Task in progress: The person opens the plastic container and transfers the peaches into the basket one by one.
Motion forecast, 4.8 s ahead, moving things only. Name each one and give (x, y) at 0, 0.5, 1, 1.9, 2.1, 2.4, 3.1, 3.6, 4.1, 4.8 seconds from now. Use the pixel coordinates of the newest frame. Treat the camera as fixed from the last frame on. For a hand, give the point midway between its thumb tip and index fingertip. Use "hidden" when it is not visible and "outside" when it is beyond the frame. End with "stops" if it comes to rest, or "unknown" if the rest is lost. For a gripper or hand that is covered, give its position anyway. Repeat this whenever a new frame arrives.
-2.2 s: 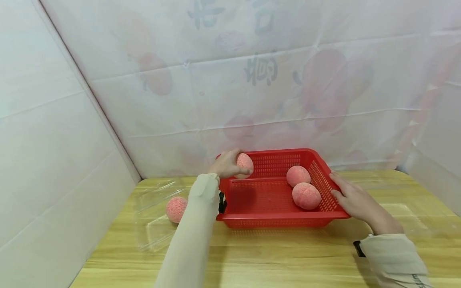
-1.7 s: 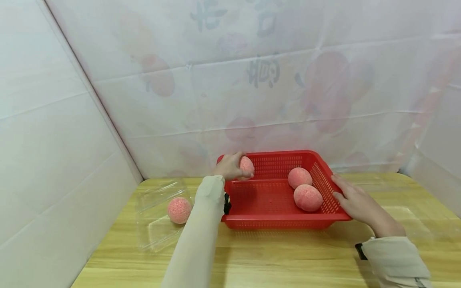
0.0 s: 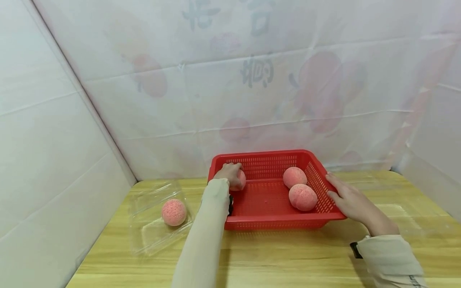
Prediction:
left hand: (250, 178) (247, 179) (246, 177) (246, 172) (247, 167) (246, 164) (240, 161) (233, 162) (229, 164) (223, 169)

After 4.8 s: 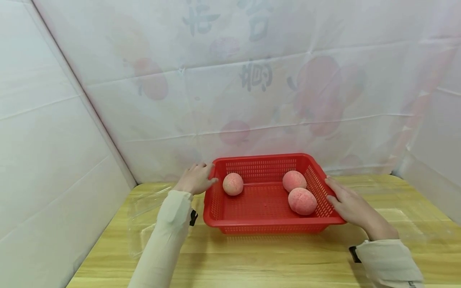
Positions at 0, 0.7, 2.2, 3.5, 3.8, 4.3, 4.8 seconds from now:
left hand: (222, 172) (214, 177) (196, 194) (188, 205) (187, 208) (187, 212) (188, 215)

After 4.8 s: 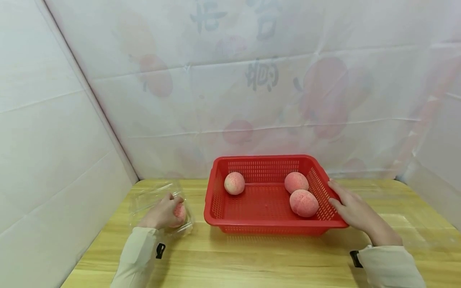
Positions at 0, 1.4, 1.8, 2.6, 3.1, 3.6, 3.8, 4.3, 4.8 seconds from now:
pink peach: (175, 214) (174, 213) (173, 209) (174, 200) (175, 195) (181, 192) (183, 191) (192, 186) (201, 184)
left hand: (188, 213) (188, 212) (188, 212) (189, 204) (189, 198) (194, 195) (196, 193) (204, 190) (213, 188)

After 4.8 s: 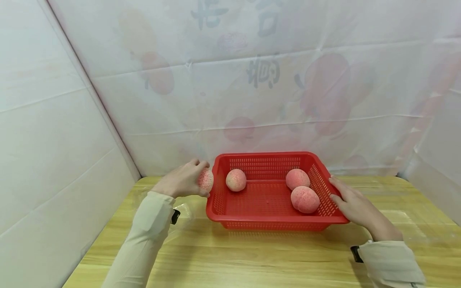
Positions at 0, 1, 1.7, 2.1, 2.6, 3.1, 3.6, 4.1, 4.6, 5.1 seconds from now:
pink peach: (203, 180) (217, 177) (224, 175) (228, 174) (233, 171) (238, 170) (238, 172) (241, 171) (239, 184) (239, 188)
left hand: (215, 185) (229, 183) (237, 178) (241, 177) (247, 174) (251, 173) (252, 173) (255, 173) (254, 185) (254, 192)

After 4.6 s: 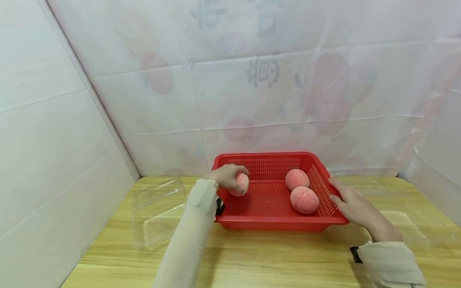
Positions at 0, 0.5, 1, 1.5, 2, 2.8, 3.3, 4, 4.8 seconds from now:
pink peach: (238, 184) (238, 189) (236, 196) (235, 201) (238, 204) (234, 201) stops
left hand: (253, 185) (253, 192) (251, 200) (250, 201) (251, 202) (250, 197) (249, 184) (233, 185) (207, 199)

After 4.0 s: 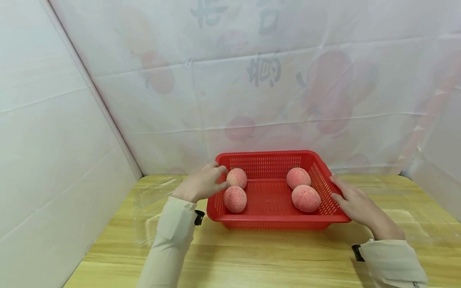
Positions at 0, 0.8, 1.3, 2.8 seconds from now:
left hand: (234, 184) (208, 197) (196, 212) unknown

